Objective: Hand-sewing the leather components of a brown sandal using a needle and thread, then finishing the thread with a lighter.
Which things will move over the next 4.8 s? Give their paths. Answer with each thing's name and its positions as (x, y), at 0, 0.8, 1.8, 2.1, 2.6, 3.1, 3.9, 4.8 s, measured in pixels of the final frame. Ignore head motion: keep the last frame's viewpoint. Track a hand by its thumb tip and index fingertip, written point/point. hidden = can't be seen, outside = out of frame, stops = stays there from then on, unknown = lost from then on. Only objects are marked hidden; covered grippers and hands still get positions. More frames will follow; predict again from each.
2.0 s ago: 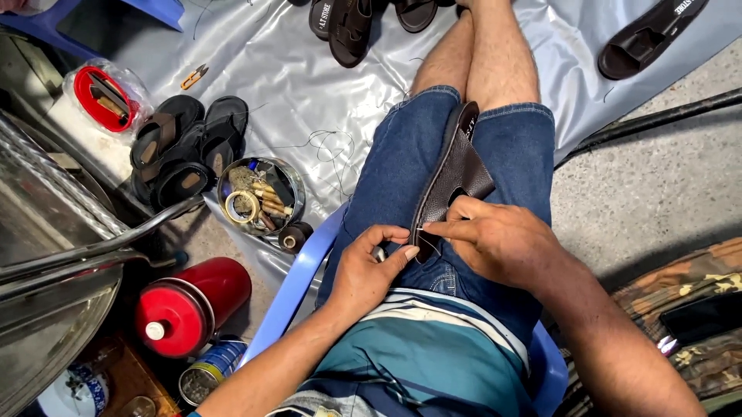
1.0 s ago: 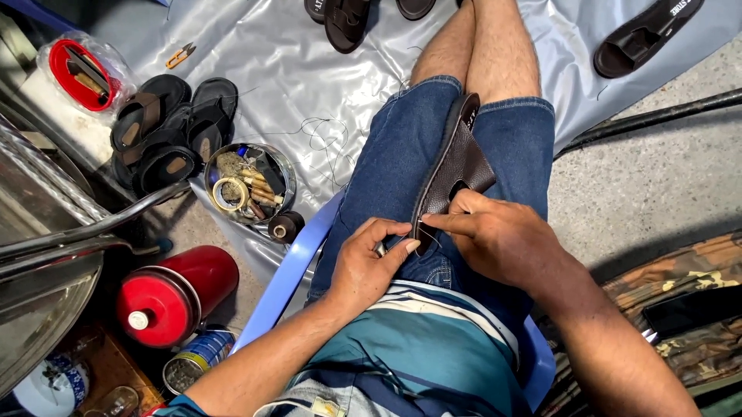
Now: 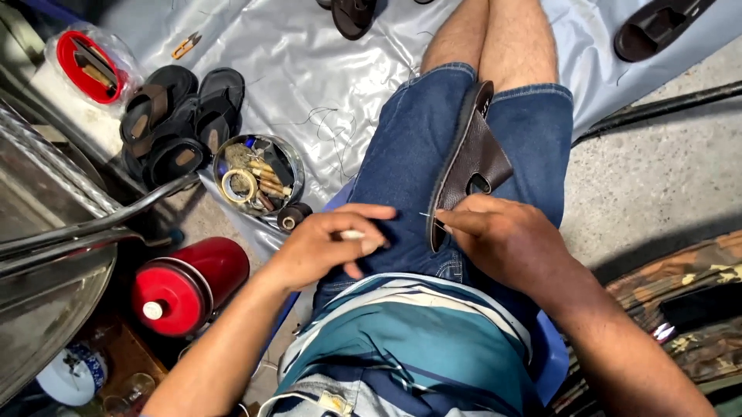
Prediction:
stitching awl: (436, 217) hidden (480, 233) (487, 215) (481, 221) (463, 217) (434, 212) (436, 211)
small white thread bobbin: (351, 235) hidden (403, 220) (399, 220) (338, 196) (282, 173) (386, 235) (404, 248)
left hand: (374, 250)/(382, 245) (403, 233)/(446, 209) (432, 243)/(440, 228) (415, 248)/(423, 250) (424, 225)/(432, 208) (351, 188)/(343, 167) (421, 234)/(412, 213) (432, 240)/(432, 219)
right hand: (453, 224)/(433, 218) (516, 237)/(480, 208) (460, 235)/(454, 230) (462, 208)/(459, 205) (462, 212)/(467, 221) (496, 241)/(479, 208) (460, 221)/(434, 210) (453, 217)/(438, 207)

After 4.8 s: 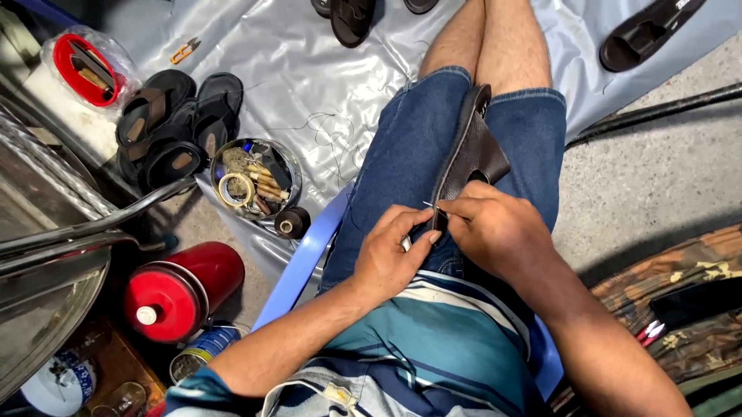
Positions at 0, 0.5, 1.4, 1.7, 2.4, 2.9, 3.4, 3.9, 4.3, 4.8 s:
brown leather sandal: (471, 155) (476, 154) (481, 157) (483, 155) (481, 157) (473, 160) (473, 160) (489, 166) (460, 202) (474, 238)
stitching awl: (436, 207) (444, 214) hidden hidden (489, 229) (478, 217) (484, 223) (513, 243) (600, 307) (654, 347)
small white thread bobbin: (406, 243) (404, 228) hidden hidden (419, 216) (392, 216) (413, 224) (428, 230) (370, 214) hidden
left hand: (433, 235)/(433, 214) (427, 231)/(435, 224) (451, 231)/(468, 202) (468, 225)/(471, 217) (444, 242)/(455, 235) (420, 263)/(434, 269) (431, 225)/(432, 203) (447, 235)/(443, 189) (386, 223)/(399, 189) (326, 165)/(312, 169)
right hand: (453, 213)/(437, 204) (464, 222)/(442, 211) (528, 235)/(491, 206) (511, 240)/(495, 199) (457, 229)/(458, 231) (453, 206)/(456, 209) (460, 215)/(461, 216) (490, 227)/(489, 222) (650, 328)/(655, 319) (629, 342)/(641, 344)

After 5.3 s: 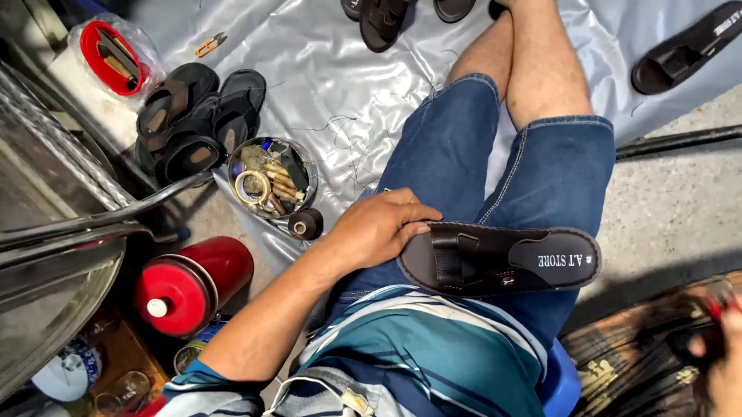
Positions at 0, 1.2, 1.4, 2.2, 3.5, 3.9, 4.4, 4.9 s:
brown leather sandal: (499, 258) (480, 260) (481, 260) (472, 267) (511, 208) (530, 209) (538, 209) (560, 220)
red thread snips: (716, 308) (448, 216) (447, 216) (438, 223) (574, 275) (562, 283) (549, 280) (555, 272)
stitching awl: hidden (467, 202) (465, 202) (447, 211) (585, 284) (574, 293) (557, 285) (558, 282)
small white thread bobbin: hidden hidden hidden hidden (437, 218) (472, 219) (476, 223) (488, 233)
left hand: (426, 230)/(441, 217) (415, 230)/(419, 224) (415, 231)/(419, 226) (414, 238)/(414, 233) (474, 265)/(485, 254) (510, 258)/(520, 255) (520, 270)/(527, 263) (515, 267)/(529, 237)
right hand: (724, 317)/(710, 302) (446, 230)/(441, 214) (445, 229)/(441, 216) (436, 229)/(438, 223) (544, 270)/(559, 250) (533, 278)/(539, 252) (518, 275)/(524, 252) (523, 266)/(529, 253)

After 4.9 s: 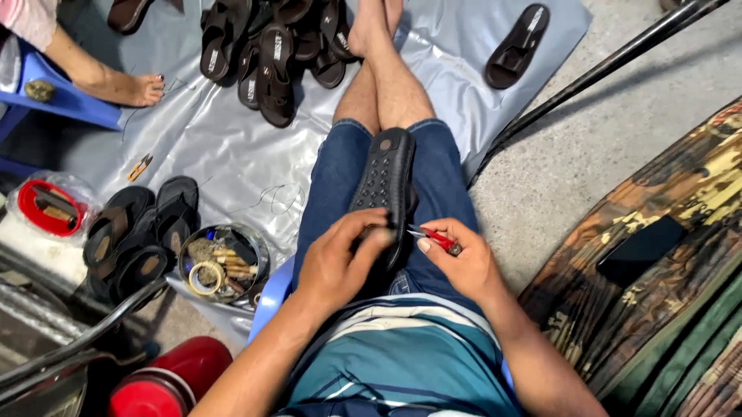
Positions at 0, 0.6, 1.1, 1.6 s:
brown leather sandal: (386, 191) (390, 130) outside (546, 15)
red thread snips: (436, 239) (432, 207) (532, 42) (651, 271)
stitching awl: (452, 248) (441, 217) hidden hidden
small white thread bobbin: (363, 225) (378, 231) hidden hidden
left hand: (387, 242)/(389, 215) (366, 198)/(378, 209) (388, 223)/(396, 217) (392, 252)/(398, 243)
right hand: (420, 245)/(422, 233) (411, 206)/(407, 214) (510, 36)/(507, 53) (654, 256)/(626, 278)

